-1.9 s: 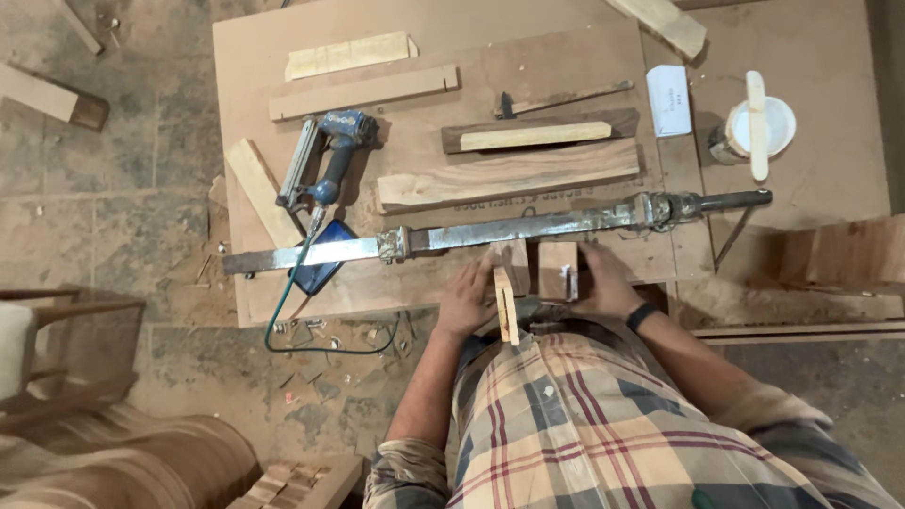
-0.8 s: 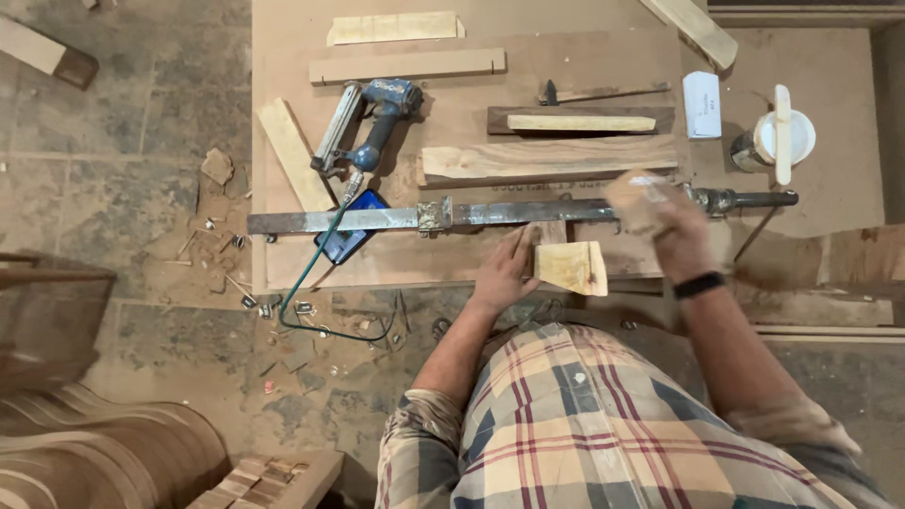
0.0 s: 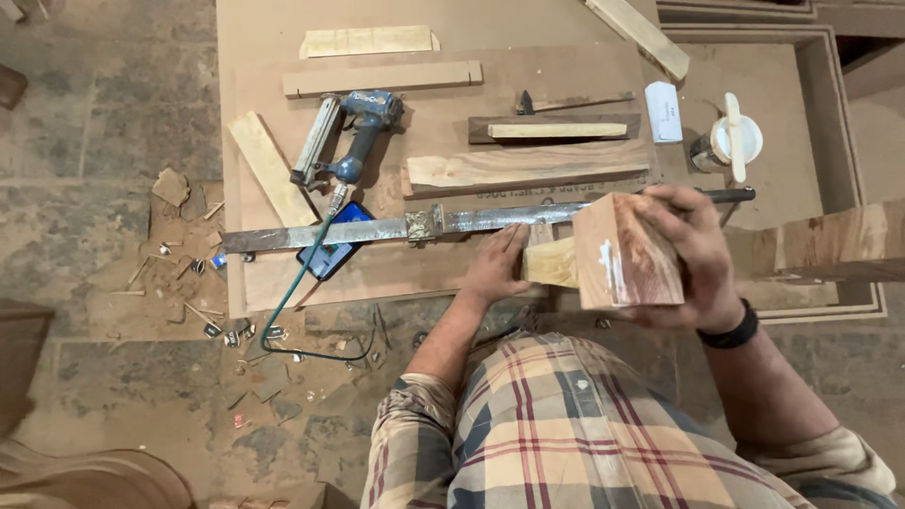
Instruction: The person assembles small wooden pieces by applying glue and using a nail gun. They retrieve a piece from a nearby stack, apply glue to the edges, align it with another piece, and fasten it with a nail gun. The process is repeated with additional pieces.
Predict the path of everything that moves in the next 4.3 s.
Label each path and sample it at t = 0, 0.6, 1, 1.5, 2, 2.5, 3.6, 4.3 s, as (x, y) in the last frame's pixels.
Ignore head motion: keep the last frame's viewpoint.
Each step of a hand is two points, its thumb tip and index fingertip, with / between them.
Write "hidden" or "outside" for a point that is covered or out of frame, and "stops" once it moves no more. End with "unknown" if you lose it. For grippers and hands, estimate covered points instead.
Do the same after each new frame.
pale yellow wooden rail: (554, 263) (576, 261) (564, 264) (610, 268) (679, 282) (705, 301) (648, 376) (735, 336)
light brown wooden block: (539, 240) (539, 240) (539, 241) (532, 253) (529, 250) (538, 255) (550, 243) (565, 236)
reddish brown wooden block: (628, 252) (664, 238) (628, 251) (634, 247) stops
left hand: (534, 282)/(528, 219) (536, 281)/(525, 219) (541, 282)/(525, 217) (538, 290)/(518, 229) (551, 282)/(519, 225) (556, 292)/(546, 253) (585, 330)/(458, 224) (586, 316)/(562, 248)
right hand: (622, 310)/(645, 202) (671, 288)/(711, 204) (600, 265)/(632, 225) (571, 292)/(570, 254) (646, 301)/(656, 252) (651, 316)/(657, 272) (711, 433)/(710, 399) (712, 352)/(744, 315)

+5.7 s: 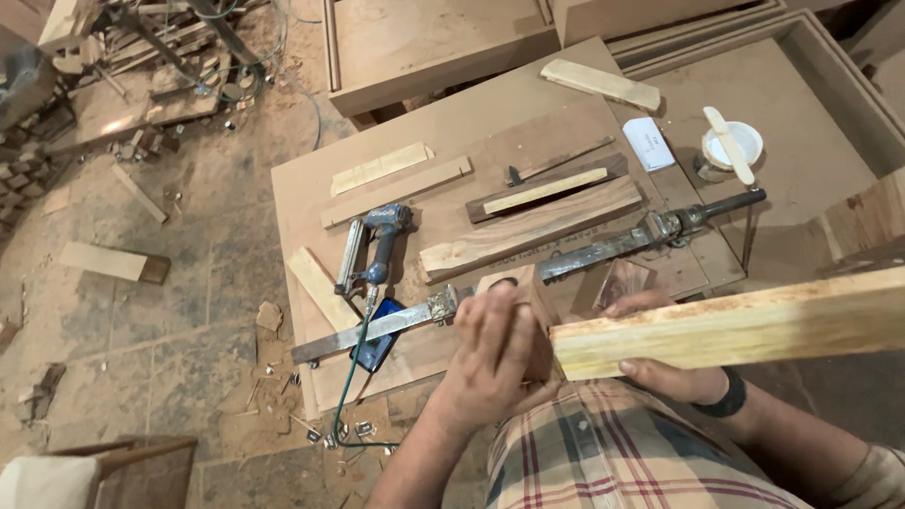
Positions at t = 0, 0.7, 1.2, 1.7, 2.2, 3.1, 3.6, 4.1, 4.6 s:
pale yellow wooden rail: (728, 328) (718, 316) (619, 301) (532, 318) (525, 324) (517, 320) (536, 309) (529, 308) (522, 313)
light brown wooden block: (520, 314) (516, 312) (541, 305) (535, 325) (542, 321) (537, 327) (549, 317) hidden hidden
reddish brown wooden block: (624, 286) (624, 286) (624, 286) (624, 286) (620, 289) (542, 278) (591, 263) (555, 278) (505, 300)
left hand: (558, 370)/(522, 305) (553, 360)/(526, 287) (553, 352)/(535, 281) (542, 344)/(520, 304) (536, 349)/(518, 318) (539, 344)/(518, 312) (546, 345)/(517, 293) (554, 326)/(525, 275) (554, 323)/(511, 269)
right hand: (623, 358)/(620, 309) (609, 346)/(608, 297) (566, 336)/(547, 302) (545, 348)/(530, 300) (608, 323)/(624, 258) (532, 313)/(545, 240) (615, 253)/(604, 228) (615, 314)/(585, 208) (567, 324)/(519, 240)

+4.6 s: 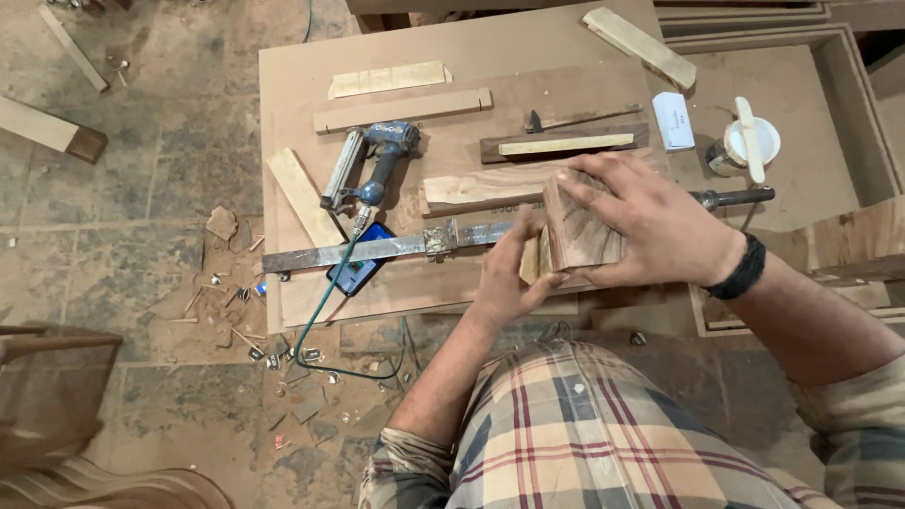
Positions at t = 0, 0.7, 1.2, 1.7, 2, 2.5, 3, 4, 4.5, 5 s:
pale yellow wooden rail: (533, 257) (528, 265) (563, 262) (618, 288) (527, 298) (543, 256) (550, 240) (537, 232) stops
light brown wooden block: hidden hidden (529, 257) (518, 282) (449, 291) (459, 250) (465, 225) (461, 225) hidden hidden
reddish brown wooden block: (581, 222) (584, 220) (613, 213) (751, 239) (644, 251) (643, 219) (641, 207) (633, 201) stops
dark wooden beam with pale slat: (564, 143) (564, 143) (564, 143) (564, 143) (564, 143) (564, 143) (564, 143) (566, 127) (584, 204) (601, 275)
left hand: (564, 273)/(533, 209) (558, 273)/(540, 222) (518, 271)/(502, 251) (527, 305)/(506, 293) (470, 317)/(439, 309) (465, 284)/(445, 259) (467, 263)/(455, 223) (476, 260)/(459, 206) unknown
right hand: (587, 274)/(564, 175) (570, 280)/(564, 172) (625, 248)/(616, 166) (742, 271)/(764, 233) (635, 290)/(660, 245) (624, 261)/(652, 210) (622, 243)/(631, 186) (584, 122)/(577, 111) (576, 210)/(569, 199) (612, 294)/(619, 274)

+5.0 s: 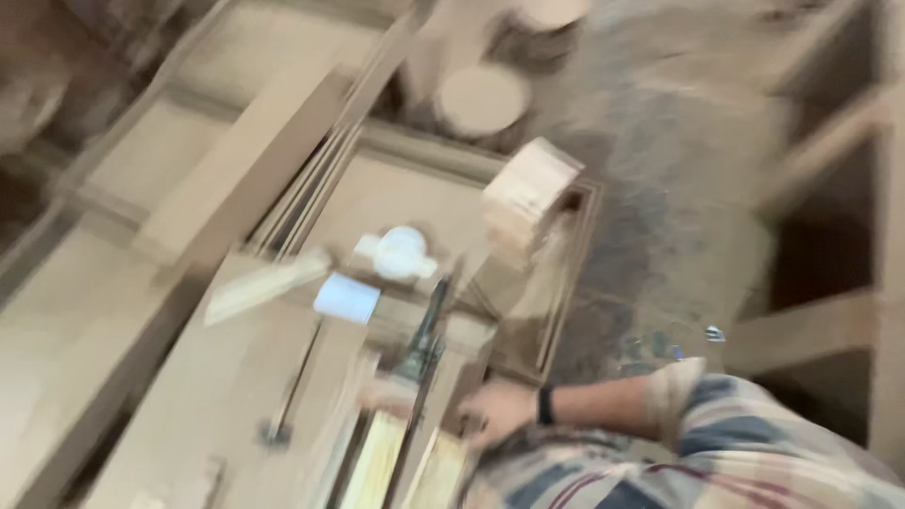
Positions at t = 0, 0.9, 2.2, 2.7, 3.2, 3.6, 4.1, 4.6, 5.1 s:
pale yellow wooden rail: (373, 460) (373, 460) (382, 477) (380, 493) (383, 493) (392, 486) (394, 483) (393, 490) (392, 492)
dark wooden beam with pale slat: (445, 452) outside (403, 489) (398, 449) stops
long metal bar clamp: (416, 361) (416, 361) (416, 361) outside (340, 508) (364, 495) (398, 471) outside outside
left hand: (401, 504)/(404, 496) outside (412, 504)/(353, 489) (403, 500)/(343, 472) (395, 496)/(339, 474) (398, 499)/(349, 476) (403, 490)/(345, 477) (379, 503)/(344, 475) (390, 491)/(343, 476)
right hand: (469, 452)/(456, 419) (431, 422)/(426, 409) (419, 420)/(415, 395) (450, 300)/(457, 280) (391, 248)/(400, 252) (401, 267)/(408, 259) (484, 298)/(487, 288) (410, 228)/(416, 225) (402, 269)/(414, 269)

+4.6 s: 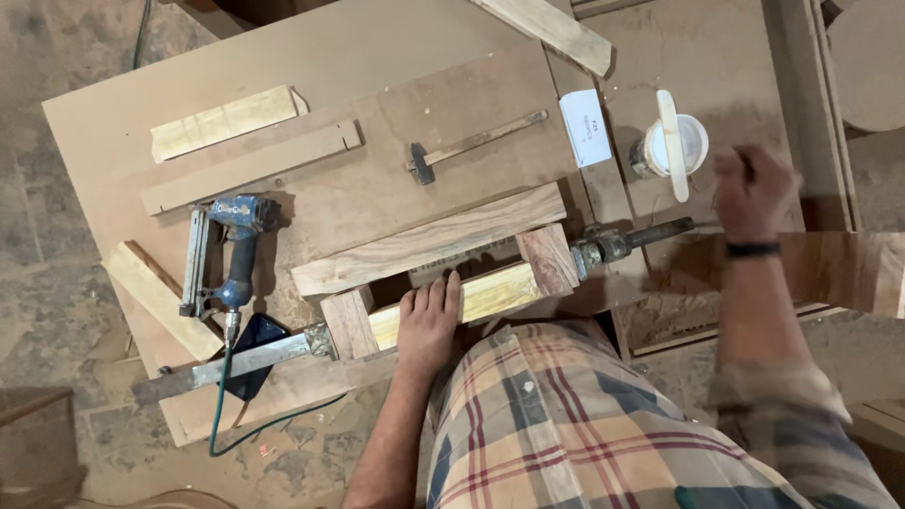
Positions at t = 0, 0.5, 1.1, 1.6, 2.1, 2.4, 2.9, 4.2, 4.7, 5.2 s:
small hammer with wooden handle: (478, 140) (478, 140) (478, 140) (478, 140) (478, 140) (463, 145) (632, 289) (573, 303) (453, 333) (428, 326)
left hand: (451, 312)/(452, 270) (466, 316)/(451, 270) (508, 319)/(487, 251) (512, 321)/(493, 258) (507, 303)/(495, 260) (508, 310)/(492, 258) (509, 307)/(496, 263) (500, 311)/(465, 247) (387, 335)/(335, 287) (372, 341)/(325, 301)
right hand: (733, 154)/(736, 157) (658, 170)/(660, 179) (685, 283)/(696, 273) (751, 165)/(752, 168) (574, 135)/(576, 109) (506, 147)/(500, 127) (617, 324)/(611, 307) (581, 341)/(595, 342) (480, 354)/(490, 341) (474, 346)/(484, 338)

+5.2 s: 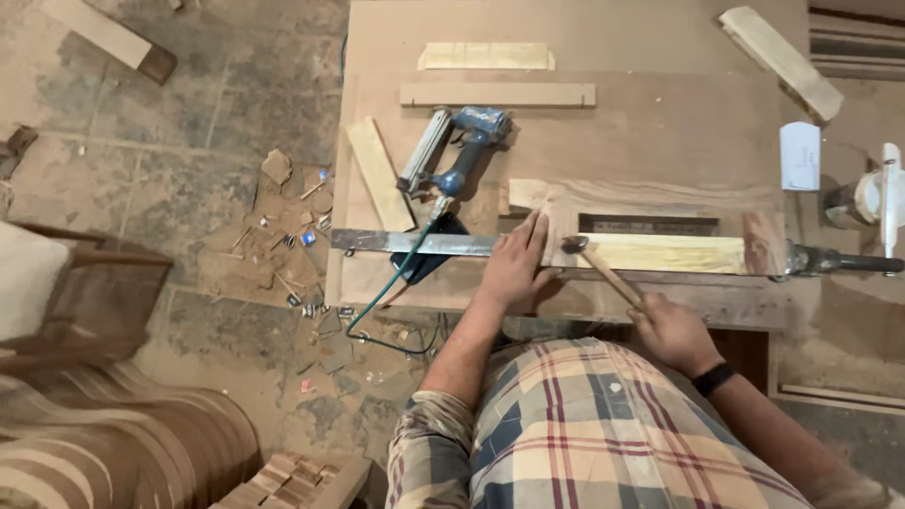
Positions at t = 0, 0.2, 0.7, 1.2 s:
small hammer with wooden handle: (608, 276) (614, 281) (626, 267) (662, 157)
left hand: (550, 272)/(533, 217) (471, 278)/(441, 255) (448, 280)/(403, 265) (454, 271)/(416, 258)
right hand: (634, 316)/(643, 315) (624, 320)/(634, 320) (631, 306)/(640, 313) (674, 195)/(678, 176)

